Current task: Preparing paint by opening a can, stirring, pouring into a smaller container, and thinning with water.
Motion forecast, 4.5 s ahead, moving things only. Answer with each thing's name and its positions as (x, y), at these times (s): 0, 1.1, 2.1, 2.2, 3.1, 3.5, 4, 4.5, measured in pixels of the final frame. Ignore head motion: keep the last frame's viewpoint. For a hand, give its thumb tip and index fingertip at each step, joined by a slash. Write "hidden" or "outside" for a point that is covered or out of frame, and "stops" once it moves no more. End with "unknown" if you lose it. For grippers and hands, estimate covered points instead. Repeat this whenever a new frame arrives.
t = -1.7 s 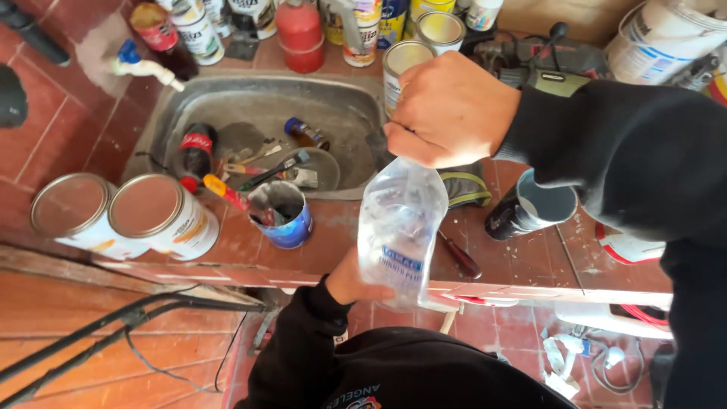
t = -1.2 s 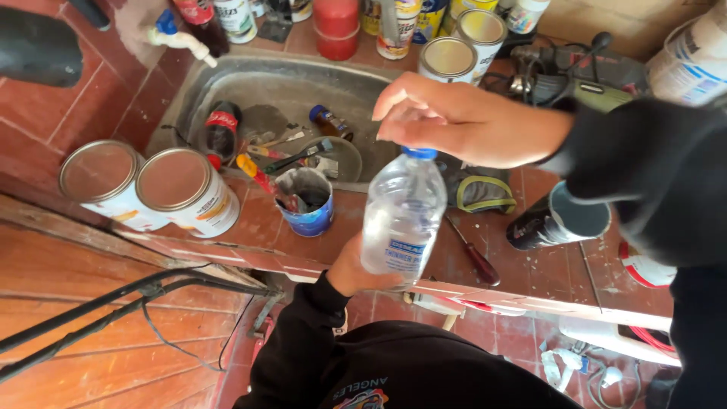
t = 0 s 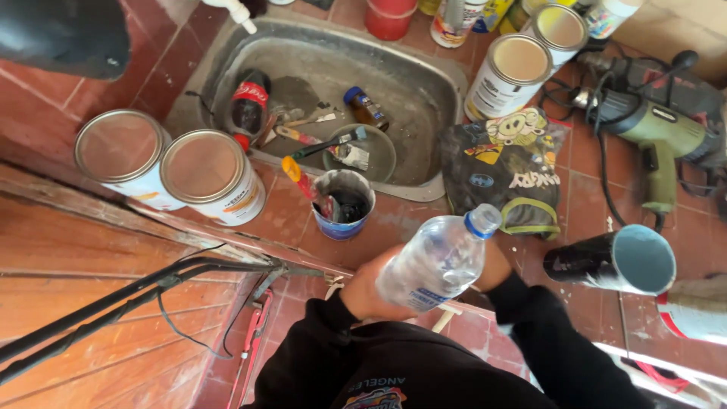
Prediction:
clear plastic thinner bottle: (435, 264) (454, 203) (449, 195) (448, 195) (448, 191) (448, 191) (446, 191) (440, 192)
paint-stained blue cup: (342, 204) (343, 203) (361, 203) (360, 202) stops
left hand: (418, 318)/(414, 243) (360, 235)/(301, 177) (366, 242)/(309, 172) stops
right hand: (437, 239)/(443, 211) (455, 229)/(466, 166) (474, 219)/(455, 160) (480, 218)/(455, 159) (484, 212)/(455, 156) (483, 217)/(454, 156) (484, 218)/(452, 156) (474, 221)/(446, 157)

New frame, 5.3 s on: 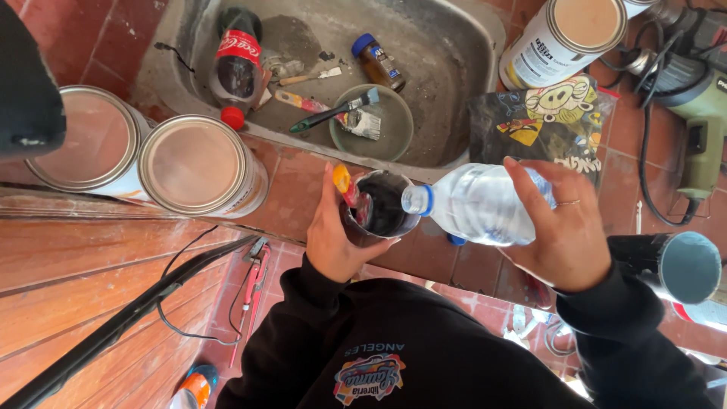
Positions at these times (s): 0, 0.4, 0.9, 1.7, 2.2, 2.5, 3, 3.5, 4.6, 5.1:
clear plastic thinner bottle: (488, 204) (526, 207) (492, 265) (456, 261) (487, 264) (488, 258) (499, 255) (492, 251) (525, 187) outside
blue bottle cap: (456, 239) (456, 239) hidden hidden (587, 269) (579, 266) (567, 249) (566, 246) (570, 103) outside
left hand: (393, 242)/(323, 170) (391, 254)/(311, 177) (463, 321)/(435, 237) (455, 307)/(426, 239) (460, 301)/(452, 236) (459, 290)/(457, 229) (458, 292)/(458, 228) (458, 290)/(456, 224) (428, 305)/(428, 267) (351, 278)/(334, 257)
right hand: (490, 232)/(511, 164) (482, 245)/(520, 197) (451, 304)/(489, 235) (480, 238)/(481, 221) (589, 288)/(583, 250) (571, 265)/(613, 271) (595, 295)/(591, 240) (570, 276)/(555, 224) (540, 133)/(605, 113) outside

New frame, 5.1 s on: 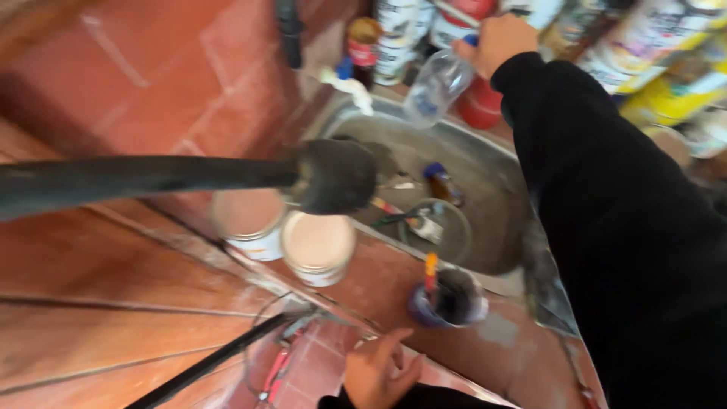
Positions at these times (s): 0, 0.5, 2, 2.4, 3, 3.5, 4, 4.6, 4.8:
paint-stained blue cup: (450, 299) (450, 299) (452, 298) (452, 297) (452, 298) (452, 300) (453, 300) (461, 315) (459, 313)
red brush with yellow handle tip: (431, 281) (431, 281) (481, 271) (472, 288) (462, 292) (473, 294) (485, 287) (493, 270) (493, 270)
green-handled brush: (409, 214) (409, 214) (409, 214) (409, 214) (409, 214) (409, 214) (409, 214) (409, 214) (402, 228)
left hand: (418, 357)/(407, 332) (427, 347)/(388, 279) (457, 331)/(438, 267) (457, 329)/(436, 266) (454, 334)/(438, 267) (452, 338)/(438, 268) (453, 338)/(439, 270) (452, 355)/(441, 280) (451, 353)/(442, 277)

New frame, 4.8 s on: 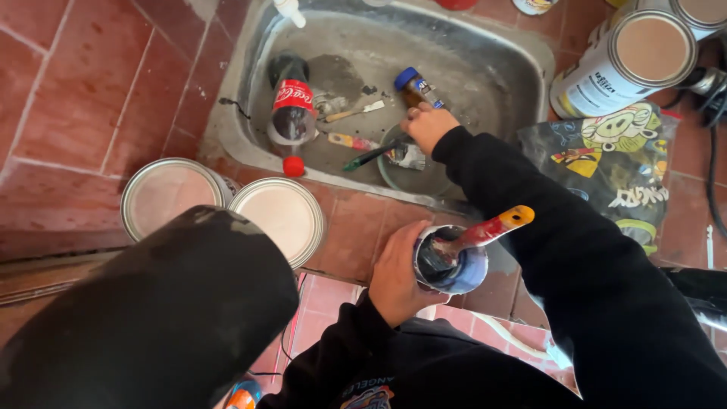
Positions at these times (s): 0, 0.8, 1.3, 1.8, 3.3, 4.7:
worn wide brush with white bristles: (373, 148) (373, 148) (470, 147) (619, 147) (491, 264) (484, 248)
green-handled brush: (375, 153) (394, 134) (384, 122) (401, 126) stops
left hand: (446, 296)/(425, 223) (446, 298)/(423, 227) (449, 295)/(426, 225) (443, 282)/(423, 218) (461, 276)/(405, 218) (450, 281)/(394, 211)
right hand: (417, 135)/(409, 131) (418, 147)/(418, 136) (376, 140)/(383, 131) outside (467, 269)/(478, 261) (478, 263)/(495, 232)

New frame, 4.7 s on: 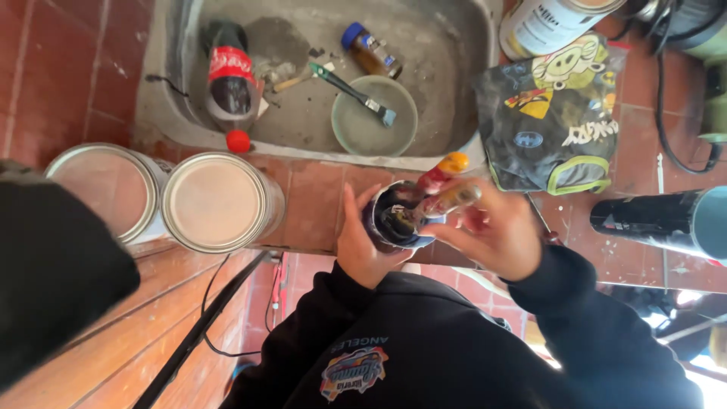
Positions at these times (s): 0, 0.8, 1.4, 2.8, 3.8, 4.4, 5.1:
paint-stained blue cup: (400, 215) (407, 218) (413, 219) (413, 219) (413, 219) (417, 216) (416, 207)
red brush with yellow handle tip: (435, 178) (435, 178) (435, 178) (389, 242) (433, 40) stops
worn wide brush with white bristles: (435, 206) (449, 205) (449, 205) (369, 268) (423, 38) stops
green-handled brush: (353, 92) (353, 92) (349, 86) (554, 141) (438, 203) (444, 47) (444, 47)
left hand: (415, 244)/(350, 180) (422, 247)/(341, 188) (433, 274)/(351, 201) (402, 246)/(406, 240) (448, 263)/(383, 166) (423, 246)/(361, 174) (417, 262)/(366, 192)
right hand: (431, 222)/(444, 188) (507, 79)/(499, 84) (352, 102)/(358, 89) (555, 128)/(536, 123) (449, 198)/(460, 183) (445, 208)/(443, 165) (421, 239)/(424, 177)

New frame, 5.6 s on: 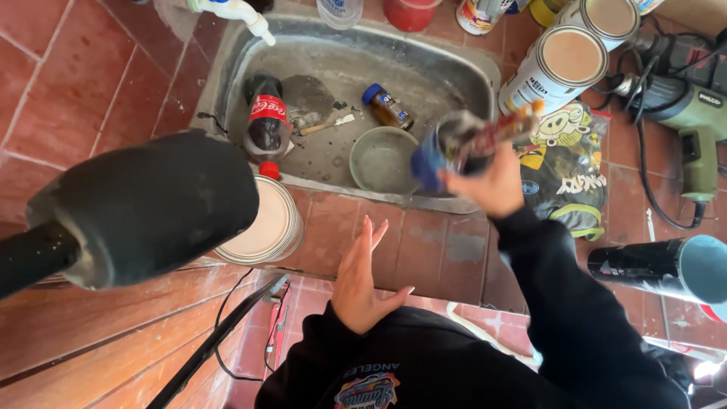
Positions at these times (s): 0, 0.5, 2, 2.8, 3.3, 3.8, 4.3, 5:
paint-stained blue cup: (450, 153) (438, 113) (435, 124) stops
small wooden brush with white bristles: (326, 125) (326, 125) (326, 125) (333, 126) (426, 128) (441, 163) (481, 100) (448, 111)
left hand: (410, 287)/(366, 222) (392, 288)/(345, 232) (501, 214)/(487, 211) (330, 120)/(324, 125) (431, 131)/(417, 106) (451, 162)/(435, 114) (408, 182)/(388, 153) (402, 220)/(390, 193)
right hand: (430, 175)/(463, 139) (417, 121)/(457, 104) (584, 330)/(599, 311) (529, 292)/(539, 271) (468, 198)/(466, 177) (443, 201)/(437, 197) (506, 131)/(507, 127) (441, 129)/(442, 128)

